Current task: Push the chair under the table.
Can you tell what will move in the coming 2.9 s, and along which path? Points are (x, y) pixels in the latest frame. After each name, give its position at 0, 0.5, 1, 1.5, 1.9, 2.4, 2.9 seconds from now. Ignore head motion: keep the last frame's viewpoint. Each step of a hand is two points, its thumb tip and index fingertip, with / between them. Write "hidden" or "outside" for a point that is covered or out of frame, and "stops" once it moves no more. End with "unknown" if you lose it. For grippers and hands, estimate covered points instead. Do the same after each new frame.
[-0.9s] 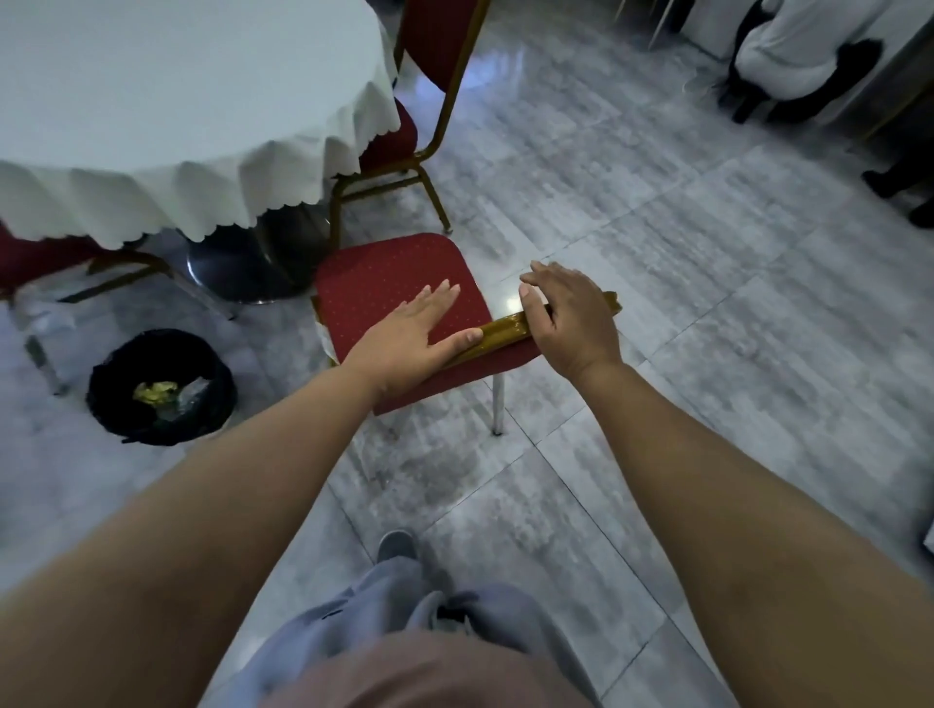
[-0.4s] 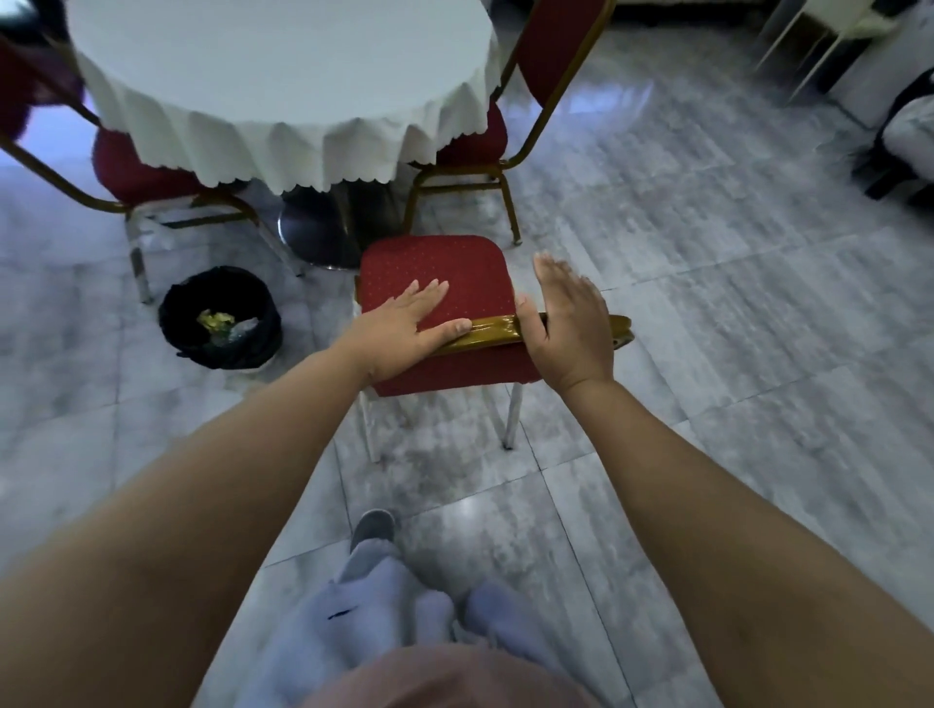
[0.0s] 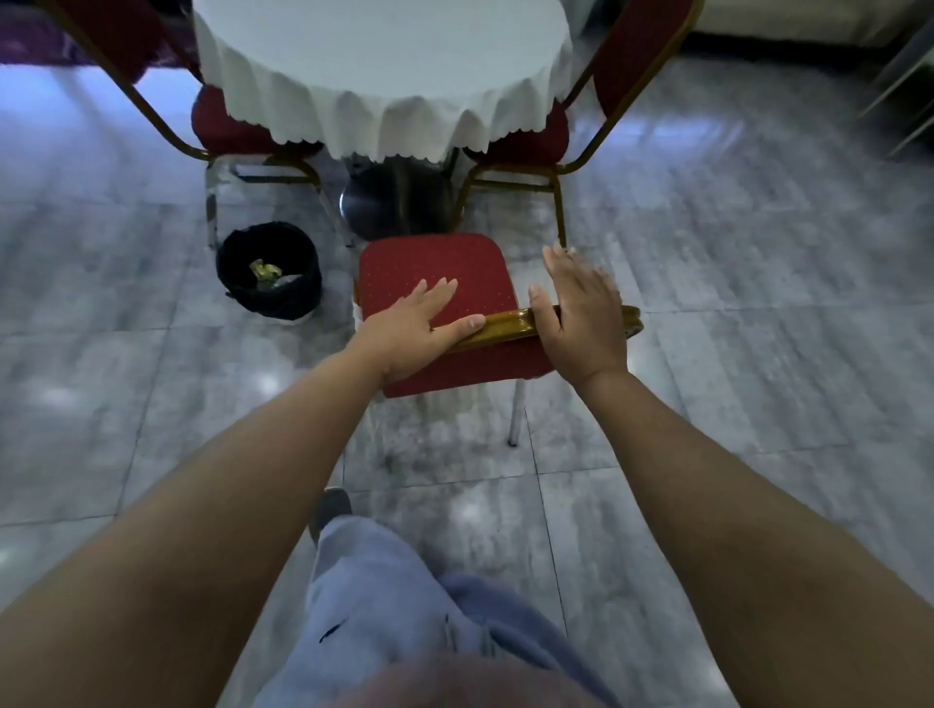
red padded chair with gold frame: (467, 333) (479, 342) (455, 278) (415, 187) (399, 146) (394, 133) (393, 134)
left hand: (480, 323)/(455, 282) (453, 305)/(429, 269) (422, 237)/(405, 208) (385, 151)/(371, 136) (364, 105)/(354, 94) (353, 94)/(348, 82) (358, 86)/(339, 68)
right hand: (538, 286)/(549, 250) (547, 294)/(548, 252) (508, 226)/(510, 196) (457, 137)/(464, 122) (431, 91)/(441, 84) (422, 79)/(429, 73) (419, 80)/(430, 66)

